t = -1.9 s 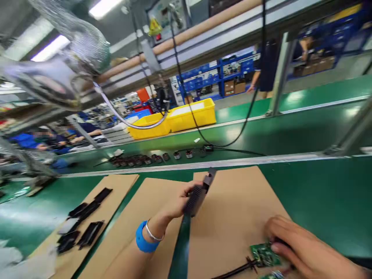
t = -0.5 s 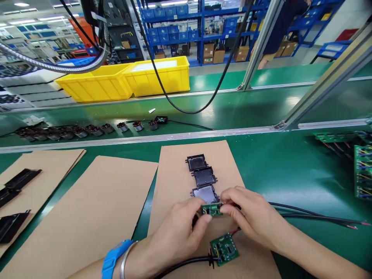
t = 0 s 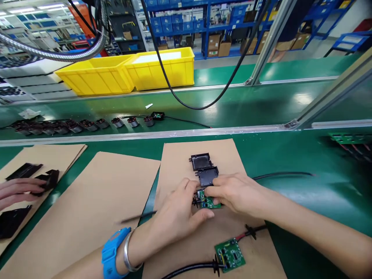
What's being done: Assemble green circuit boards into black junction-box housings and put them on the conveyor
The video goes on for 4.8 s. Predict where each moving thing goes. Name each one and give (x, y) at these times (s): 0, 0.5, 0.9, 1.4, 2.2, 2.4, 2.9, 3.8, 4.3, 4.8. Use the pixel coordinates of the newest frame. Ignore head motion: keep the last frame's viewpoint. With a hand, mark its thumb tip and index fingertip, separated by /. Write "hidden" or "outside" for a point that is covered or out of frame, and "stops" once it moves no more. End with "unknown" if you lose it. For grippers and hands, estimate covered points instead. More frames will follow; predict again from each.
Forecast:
black junction-box housing: (208, 198) (208, 197) (207, 196) (205, 195) (215, 194) (217, 197) (217, 194) (218, 191) (221, 192) (199, 116)
green circuit board with cables: (208, 200) (206, 192) (205, 192) (205, 193) (216, 193) (218, 194) (216, 192) (218, 188) (222, 192) (199, 116)
left hand: (211, 210)/(202, 188) (203, 212)/(200, 191) (195, 202)/(192, 207) (186, 205)/(192, 208) (201, 215)/(210, 208) (205, 212)/(217, 207) (204, 209)/(211, 211) (203, 215)/(213, 213) (199, 207)/(206, 186) (186, 122)/(186, 111)
right hand: (216, 197)/(215, 200) (214, 195)/(211, 197) (211, 198)/(211, 200) (210, 197)/(210, 200) (213, 205)/(216, 192) (219, 212)/(217, 196) (234, 201)/(229, 190) (231, 198)/(233, 202) (236, 189)/(232, 193) (235, 118)/(232, 113)

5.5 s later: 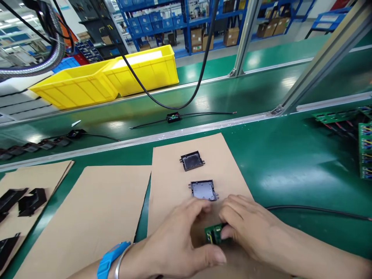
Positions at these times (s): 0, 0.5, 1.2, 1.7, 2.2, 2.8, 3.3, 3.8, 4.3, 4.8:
green circuit board with cables: (216, 234) (197, 203) (199, 192) (201, 193) (202, 195) (205, 199) (207, 190) (205, 192) stops
left hand: (216, 236)/(214, 209) (203, 202)/(201, 204) (196, 205)/(195, 186) (182, 197)/(191, 193) (179, 198)/(187, 199) (179, 197)/(189, 192) (197, 209)/(209, 198) (194, 204)/(205, 203) (196, 205)/(203, 206) (195, 203)/(211, 192)
right hand: (228, 224)/(228, 227) (211, 204)/(199, 198) (207, 188)/(205, 191) (209, 188)/(205, 194) (209, 190)/(202, 192) (199, 190)/(193, 185) (225, 183)/(219, 180) (223, 187)/(223, 196) (220, 189)/(222, 195) (222, 188)/(222, 198)

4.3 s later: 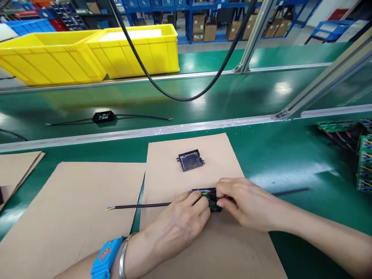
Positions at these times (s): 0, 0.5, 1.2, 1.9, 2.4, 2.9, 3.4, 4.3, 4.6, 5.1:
black junction-box housing: (208, 200) (207, 199) (212, 200) (214, 205) (243, 174) (254, 204) (245, 208) (232, 215) (195, 156) (178, 97)
green circuit board with cables: (209, 199) (207, 196) (215, 199) (219, 209) (250, 175) (259, 208) (248, 209) (232, 216) (195, 155) (178, 97)
left hand: (198, 214)/(205, 215) (197, 212)/(214, 200) (200, 218)/(213, 201) (195, 204)/(200, 180) (215, 179)/(220, 155) (217, 202)/(231, 183) (216, 214)/(220, 186) (217, 229)/(222, 197) (189, 161)/(193, 138) (183, 119)/(180, 110)
right hand: (225, 197)/(229, 205) (228, 196)/(227, 207) (229, 199)/(221, 201) (239, 185)/(232, 186) (242, 160)/(228, 153) (237, 180)/(233, 177) (247, 211)/(230, 185) (248, 221)/(234, 194) (319, 214)/(309, 193) outside

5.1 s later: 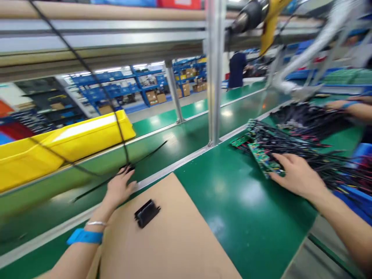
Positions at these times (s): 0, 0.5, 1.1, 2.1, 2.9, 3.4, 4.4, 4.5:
black junction-box housing: (126, 168) (18, 228) stops
black junction-box housing: (147, 213) (147, 213) (147, 213) (147, 213) (147, 213) (147, 213) (147, 213) (144, 240)
green circuit board with cables: (126, 168) (18, 227) stops
green circuit board with cables: (256, 150) (224, 183) hidden (172, 249) (181, 260) outside (132, 239) (139, 241)
green circuit board with cables: (260, 157) (224, 200) hidden (176, 276) (179, 278) outside (170, 276) (170, 276)
green circuit board with cables: (266, 164) (226, 217) hidden outside outside outside outside outside
green circuit board with cables: (271, 171) (231, 235) outside outside outside outside hidden hidden
left hand: (136, 182)/(135, 174) outside/(176, 218) unknown
right hand: (271, 170)/(273, 155) (222, 237)/(246, 196) (195, 253)/(168, 216) unknown

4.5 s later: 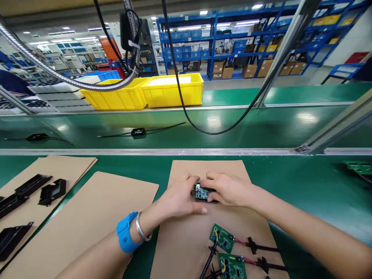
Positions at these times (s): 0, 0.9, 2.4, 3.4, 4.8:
black junction-box housing: (203, 195) (205, 217) (204, 217) (213, 219) (214, 214)
green circuit board with cables: (202, 193) (207, 215) (207, 218) (215, 220) (213, 210)
left hand: (205, 207)/(201, 184) (205, 225)/(208, 203) (194, 215)/(193, 219) (194, 215)/(196, 219) (207, 233)/(219, 213)
right hand: (211, 195)/(204, 189) (214, 209)/(213, 211) (215, 212)/(210, 213) (206, 209)/(210, 206) (228, 214)/(229, 220)

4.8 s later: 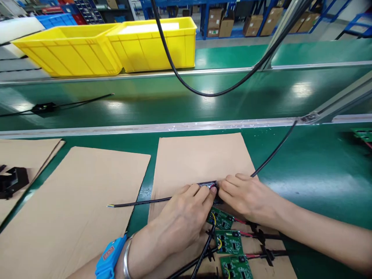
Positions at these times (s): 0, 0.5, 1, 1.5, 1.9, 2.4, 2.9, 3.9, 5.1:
black junction-box housing: (209, 191) (209, 191) (207, 192) (202, 183) (196, 122) (203, 174) (205, 174) (208, 175) hidden
green circuit board with cables: (209, 189) (216, 196) (220, 198) (213, 189) (197, 119) (203, 175) (208, 173) (206, 176) hidden
left hand: (202, 214)/(215, 193) (196, 215)/(219, 189) (201, 210)/(218, 193) (168, 187)/(171, 189) (164, 120)/(167, 122) (190, 182)/(199, 169) (197, 178)/(206, 172) (200, 178)/(205, 172) (0, 225)/outside
right hand: (226, 193)/(226, 198) (231, 190)/(221, 190) (228, 190)/(222, 192) (255, 177)/(252, 180) (253, 112)/(245, 116) (235, 170)/(230, 169) (218, 167)/(213, 166) (224, 169)/(217, 165) unknown

